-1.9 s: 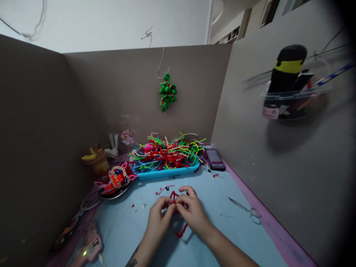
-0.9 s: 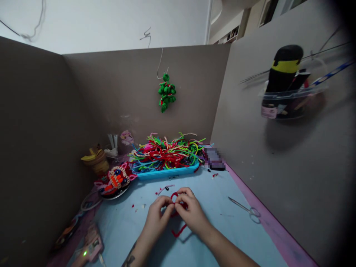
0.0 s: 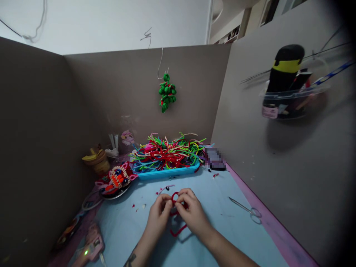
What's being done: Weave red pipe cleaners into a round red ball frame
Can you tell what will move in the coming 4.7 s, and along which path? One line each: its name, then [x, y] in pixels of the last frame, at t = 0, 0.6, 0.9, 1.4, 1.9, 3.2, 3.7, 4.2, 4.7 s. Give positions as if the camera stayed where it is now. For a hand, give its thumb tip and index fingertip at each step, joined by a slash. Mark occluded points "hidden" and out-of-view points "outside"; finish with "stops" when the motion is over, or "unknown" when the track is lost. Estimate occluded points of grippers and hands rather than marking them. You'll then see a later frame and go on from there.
red pipe cleaner ball frame: [175, 203] [176, 203] [175, 203] [170, 206] [176, 217] [176, 214] stops
left hand: [174, 202]/[172, 203] [175, 202]/[176, 202] [173, 200]/[173, 207] [162, 197]/[161, 200] [173, 208]/[173, 215] [174, 206]/[171, 210] [173, 205]/[171, 210] [173, 206]/[173, 212] [176, 208]/[172, 210]
right hand: [179, 203]/[178, 207] [178, 201]/[176, 206] [175, 204]/[173, 208] [181, 191]/[181, 196] [173, 212]/[177, 206] [174, 211]/[173, 201] [177, 206]/[170, 207] [181, 207]/[175, 209] [180, 208]/[175, 209]

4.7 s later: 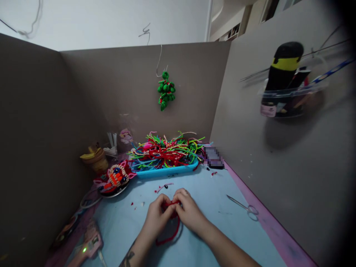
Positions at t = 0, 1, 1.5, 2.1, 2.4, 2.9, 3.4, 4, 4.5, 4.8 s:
red pipe cleaner ball frame: [174, 211] [173, 208] [174, 213] [173, 218] [170, 213] [170, 203] [171, 207] [174, 202] [177, 192] [174, 190]
left hand: [174, 205]/[171, 208] [172, 209]/[171, 208] [177, 208]/[168, 205] [172, 209]/[165, 205] [175, 210]/[165, 206] [171, 211]/[172, 214] [172, 207]/[168, 191] [167, 197]/[167, 205] [168, 194]/[163, 191] [171, 200]/[164, 191]
right hand: [179, 206]/[174, 206] [176, 204]/[178, 210] [176, 203]/[171, 200] [175, 206]/[171, 210] [176, 207]/[176, 209] [178, 210]/[176, 212] [177, 202]/[180, 205] [180, 193]/[178, 196] [183, 187]/[181, 188] [181, 188]/[179, 190]

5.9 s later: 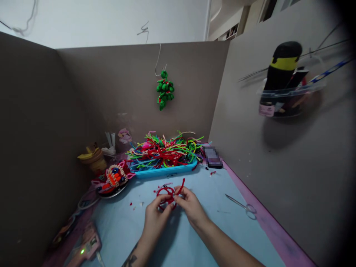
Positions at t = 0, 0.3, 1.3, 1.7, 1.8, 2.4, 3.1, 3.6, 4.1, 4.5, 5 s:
left hand: [172, 203]/[172, 198] [171, 203]/[172, 198] [169, 202]/[168, 197] [171, 203]/[168, 197] [171, 202]/[168, 197] [167, 197]/[163, 193] [167, 198]/[165, 196] [167, 198]/[164, 195] [171, 202]/[169, 198] [171, 203]/[170, 199] [173, 205]/[173, 201]
right hand: [174, 196]/[176, 195] [173, 196]/[175, 197] [180, 192]/[175, 191] [175, 196]/[173, 197] [173, 199]/[172, 198] [173, 212]/[170, 200] [169, 207]/[163, 208] [172, 202]/[170, 206] [176, 198]/[172, 200] [176, 199]/[171, 200] [175, 200]/[174, 206]

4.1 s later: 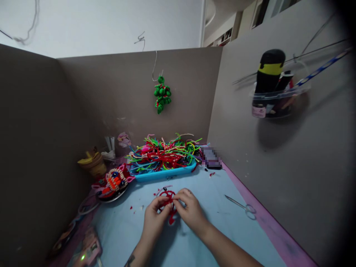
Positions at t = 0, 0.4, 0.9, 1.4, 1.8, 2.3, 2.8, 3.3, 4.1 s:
red pipe cleaner ball frame: [168, 202] [167, 200] [168, 202] [167, 199] [172, 204] [170, 202] [170, 201] [172, 194] [170, 200]
left hand: [171, 205]/[169, 201] [170, 205]/[170, 202] [173, 207]/[173, 204] [166, 200]/[165, 195] [174, 208]/[175, 204] [169, 200]/[168, 195] [169, 202]/[169, 197] [167, 200]/[163, 189] [168, 202]/[170, 197]
right hand: [176, 200]/[172, 202] [175, 201]/[171, 203] [174, 203]/[174, 208] [172, 207]/[169, 203] [178, 191]/[181, 197] [173, 199]/[176, 203] [172, 201]/[177, 206] [177, 194]/[178, 199] [176, 194]/[177, 195]

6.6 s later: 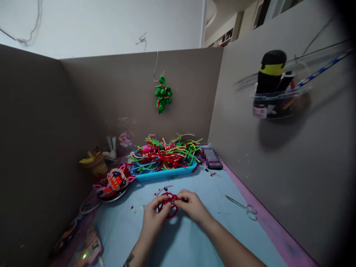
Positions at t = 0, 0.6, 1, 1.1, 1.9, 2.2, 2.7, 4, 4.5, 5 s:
red pipe cleaner ball frame: [168, 205] [169, 202] [169, 200] [168, 200] [168, 199] [169, 199] [169, 199] [174, 208] [174, 205] [169, 204]
left hand: [170, 203]/[169, 199] [168, 202]/[168, 198] [169, 200]/[166, 196] [169, 200]/[166, 196] [170, 201]/[167, 196] [172, 205]/[171, 196] [172, 205]/[171, 198] [175, 208]/[173, 209] [171, 201]/[171, 199] [168, 199]/[166, 196]
right hand: [173, 201]/[174, 204] [171, 213]/[167, 196] [175, 202]/[178, 202] [175, 204]/[176, 207] [176, 199]/[175, 206] [176, 200]/[175, 202] [176, 199]/[175, 204] [176, 199]/[178, 203] [179, 194]/[180, 195] [174, 205]/[172, 209]

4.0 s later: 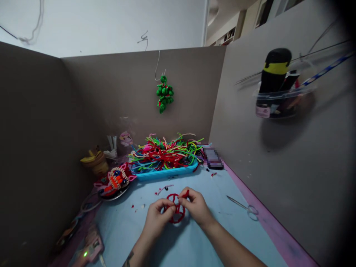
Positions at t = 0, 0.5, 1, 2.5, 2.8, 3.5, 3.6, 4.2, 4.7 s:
red pipe cleaner ball frame: [175, 208] [175, 204] [170, 204] [175, 195] [174, 197] [171, 200] stops
left hand: [176, 207]/[174, 208] [171, 201]/[172, 199] [169, 199]/[167, 196] [168, 200]/[167, 196] [171, 203]/[169, 194] [173, 204]/[172, 199] [172, 204]/[172, 200] [174, 205]/[174, 201] [171, 204]/[169, 199]
right hand: [176, 198]/[178, 202] [180, 194]/[180, 195] [175, 204]/[173, 209] [179, 191]/[180, 196] [176, 195]/[177, 201] [175, 197]/[175, 202] [174, 196]/[175, 202] [174, 197]/[175, 203] [181, 194]/[178, 191]

